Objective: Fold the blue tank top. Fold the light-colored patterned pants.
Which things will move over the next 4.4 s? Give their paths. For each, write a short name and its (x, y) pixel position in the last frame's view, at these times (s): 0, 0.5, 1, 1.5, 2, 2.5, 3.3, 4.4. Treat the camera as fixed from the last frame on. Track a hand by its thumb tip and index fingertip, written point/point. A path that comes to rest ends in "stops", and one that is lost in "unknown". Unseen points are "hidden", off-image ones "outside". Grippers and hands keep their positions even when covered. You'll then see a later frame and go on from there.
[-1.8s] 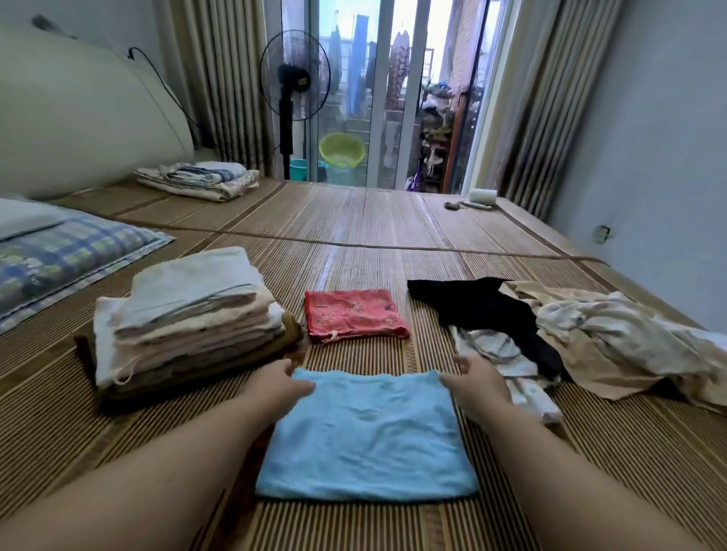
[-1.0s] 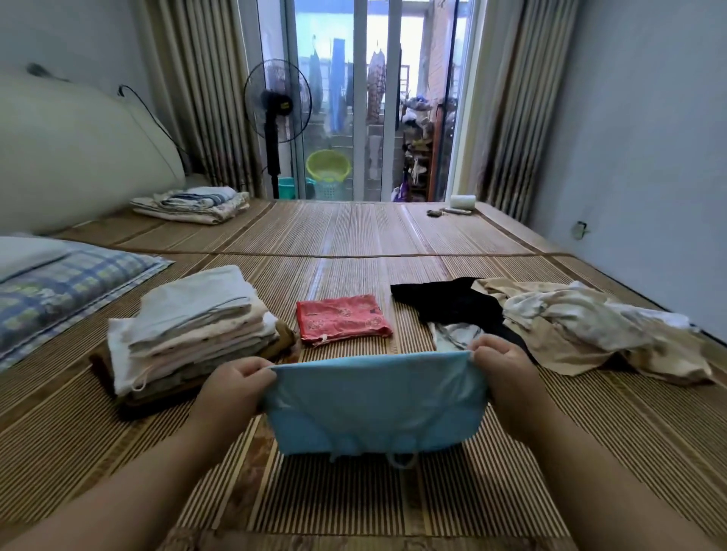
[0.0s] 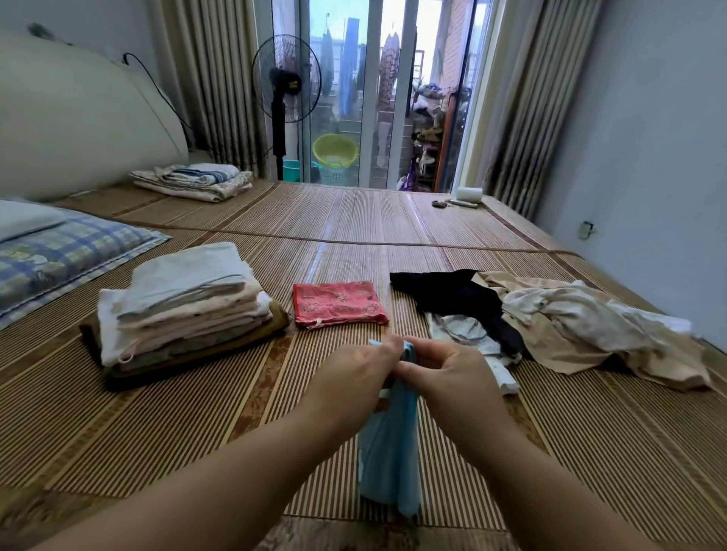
light blue tank top: (390, 441) (419, 425) (393, 444) (400, 377) (380, 344) (348, 287) (335, 305) (335, 305)
cream patterned pants: (574, 316) (574, 316) (574, 316) (574, 316) (574, 316) (574, 316) (574, 316) (553, 317)
left hand: (401, 331)/(422, 361) (393, 379)/(398, 378) (413, 369)/(402, 350) (337, 358)/(354, 357) (339, 355)/(341, 311) (315, 292)/(306, 256) (382, 358)/(377, 306) (581, 366)/(589, 350)
right hand: (392, 364)/(383, 345) (440, 342)/(420, 326) (400, 380)/(407, 398) (455, 334)/(438, 322) (421, 333)/(424, 299) (362, 286)/(376, 260) (387, 341)/(399, 302) (587, 366)/(602, 347)

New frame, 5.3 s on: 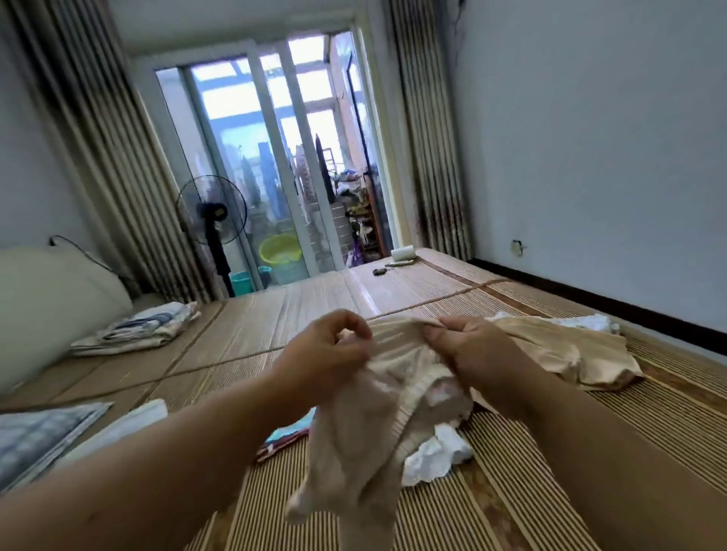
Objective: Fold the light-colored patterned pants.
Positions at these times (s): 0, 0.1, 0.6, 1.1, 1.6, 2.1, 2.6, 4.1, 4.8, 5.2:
cream patterned pants: (369, 415) (338, 424) (364, 488) (322, 420) (288, 384) (258, 416) (275, 371) (319, 388) (330, 388) (336, 416)
left hand: (372, 346)/(374, 343) (338, 341)/(349, 338) (199, 456)/(196, 475) (93, 328)/(92, 335) outside outside outside (188, 286)/(180, 266) (145, 358)/(192, 322) (180, 307)/(184, 316)
right hand: (419, 329)/(411, 348) (385, 321)/(377, 339) (280, 371)/(301, 375) (333, 270)/(348, 286) (246, 205)/(223, 206) (256, 258)/(247, 299) (180, 184)/(186, 173) (231, 289)/(225, 295) (191, 236)/(176, 240) (211, 237)/(223, 254)

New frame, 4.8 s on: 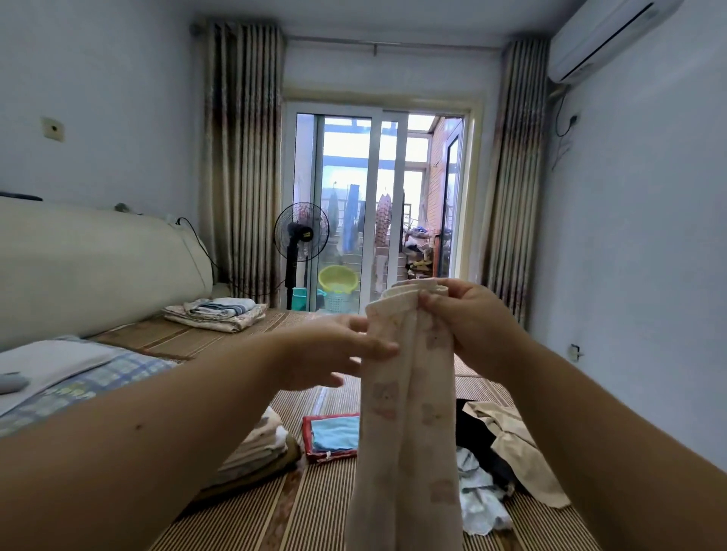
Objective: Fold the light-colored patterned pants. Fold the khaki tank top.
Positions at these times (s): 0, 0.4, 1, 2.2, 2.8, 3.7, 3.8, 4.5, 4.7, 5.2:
cream patterned pants: (409, 420) (402, 455) (382, 356) outside outside (354, 521) (356, 483) (348, 429) (345, 431) (356, 427)
left hand: (402, 359)/(399, 343) (389, 331)/(384, 336) (369, 298)/(367, 317) outside/(345, 531) (315, 527)/(272, 502) (315, 517)/(322, 479) (325, 488)/(324, 449) (358, 440)/(338, 410) (356, 448)/(326, 412) (444, 529)/(444, 472)
right hand: (420, 296)/(406, 294) (422, 297)/(421, 307) (410, 296)/(405, 298) (364, 542)/(356, 503) (373, 550)/(410, 523) (382, 513)/(390, 478) (385, 476)/(391, 443) (356, 419)/(354, 413) (355, 435)/(365, 410) (446, 489)/(450, 449)

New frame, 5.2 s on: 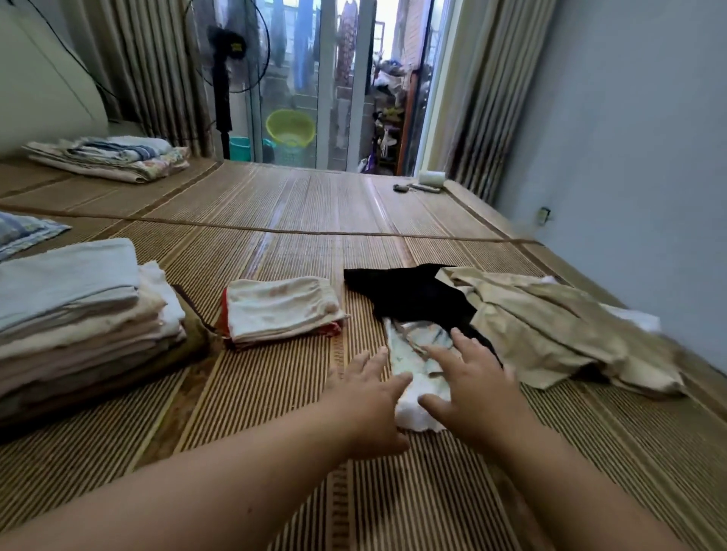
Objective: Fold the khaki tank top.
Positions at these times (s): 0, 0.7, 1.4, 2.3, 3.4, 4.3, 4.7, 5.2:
khaki tank top: (557, 327) (557, 327) (557, 327) (657, 387) (294, 457) (285, 472) outside outside
white garment with small green print: (418, 369) (463, 377) (584, 534) (556, 496) stops
black garment: (418, 295) (418, 295) (433, 351) (553, 412) stops
left hand: (408, 436)/(412, 362) (466, 433)/(461, 431) (546, 442)/(543, 414) (652, 308)/(642, 321) (77, 200)/(112, 196) (80, 487)/(90, 477) (231, 306)/(277, 232) (166, 481)/(185, 531)
right hand: (415, 388)/(424, 335) (488, 397)/(489, 364) (563, 414)/(571, 402) (590, 376)/(649, 313) (477, 158)/(463, 131) (624, 141)/(610, 144) (301, 467)/(325, 345) (461, 190)/(374, 177)

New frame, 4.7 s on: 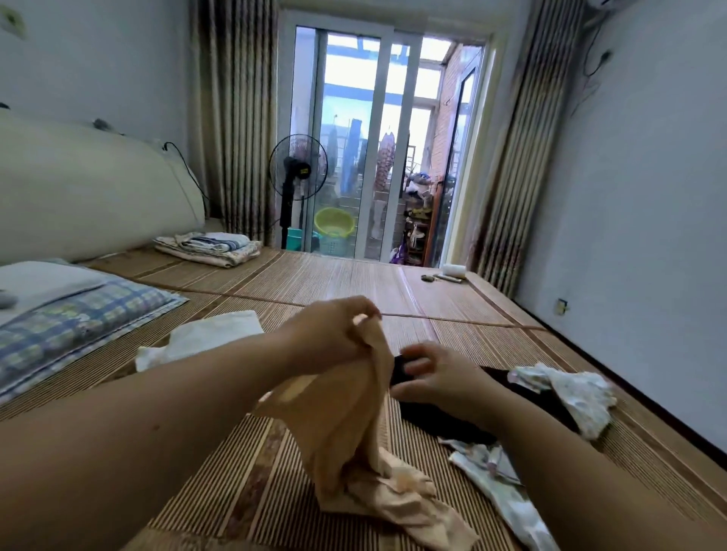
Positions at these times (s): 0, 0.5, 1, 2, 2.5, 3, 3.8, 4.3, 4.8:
khaki tank top: (346, 426) (400, 418) (376, 382) (422, 303) (376, 289) (378, 304) (401, 313) (429, 288) (378, 303)
left hand: (370, 338)/(384, 315) (351, 390)/(359, 402) (312, 258)/(314, 265) (265, 158)/(263, 164) (241, 93)/(251, 99) (289, 107)/(300, 168) (446, 85)/(452, 164) (404, 203)/(401, 226) (387, 141)/(375, 149)
right hand: (389, 396)/(395, 359) (442, 306)/(418, 305) (477, 310)/(473, 309) (550, 112)/(576, 119) (551, 131)/(558, 134) (531, 173)/(520, 179) (418, 169)/(410, 168) (471, 112)/(456, 103) (497, 149)/(474, 149)

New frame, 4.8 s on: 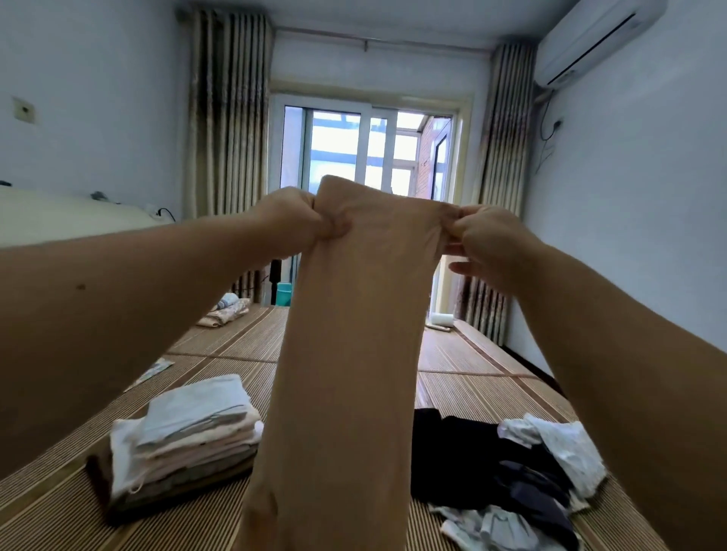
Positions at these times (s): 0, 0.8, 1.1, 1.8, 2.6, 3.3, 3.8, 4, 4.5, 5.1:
khaki tank top: (350, 369) (361, 409) (364, 327) outside (391, 427) (382, 394) (419, 285) (416, 299) (385, 503) outside
left hand: (349, 226)/(339, 232) (340, 258)/(333, 270) (346, 232)/(348, 233) outside (351, 348)/(362, 353) (357, 262)/(357, 275) (393, 215)/(403, 211) (383, 257)/(392, 251) outside outside
right hand: (446, 228)/(427, 227) (437, 256)/(411, 255) (435, 238)/(417, 223) outside (452, 350)/(436, 345) (452, 258)/(438, 255) (469, 215)/(462, 211) (459, 258)/(449, 257) outside outside

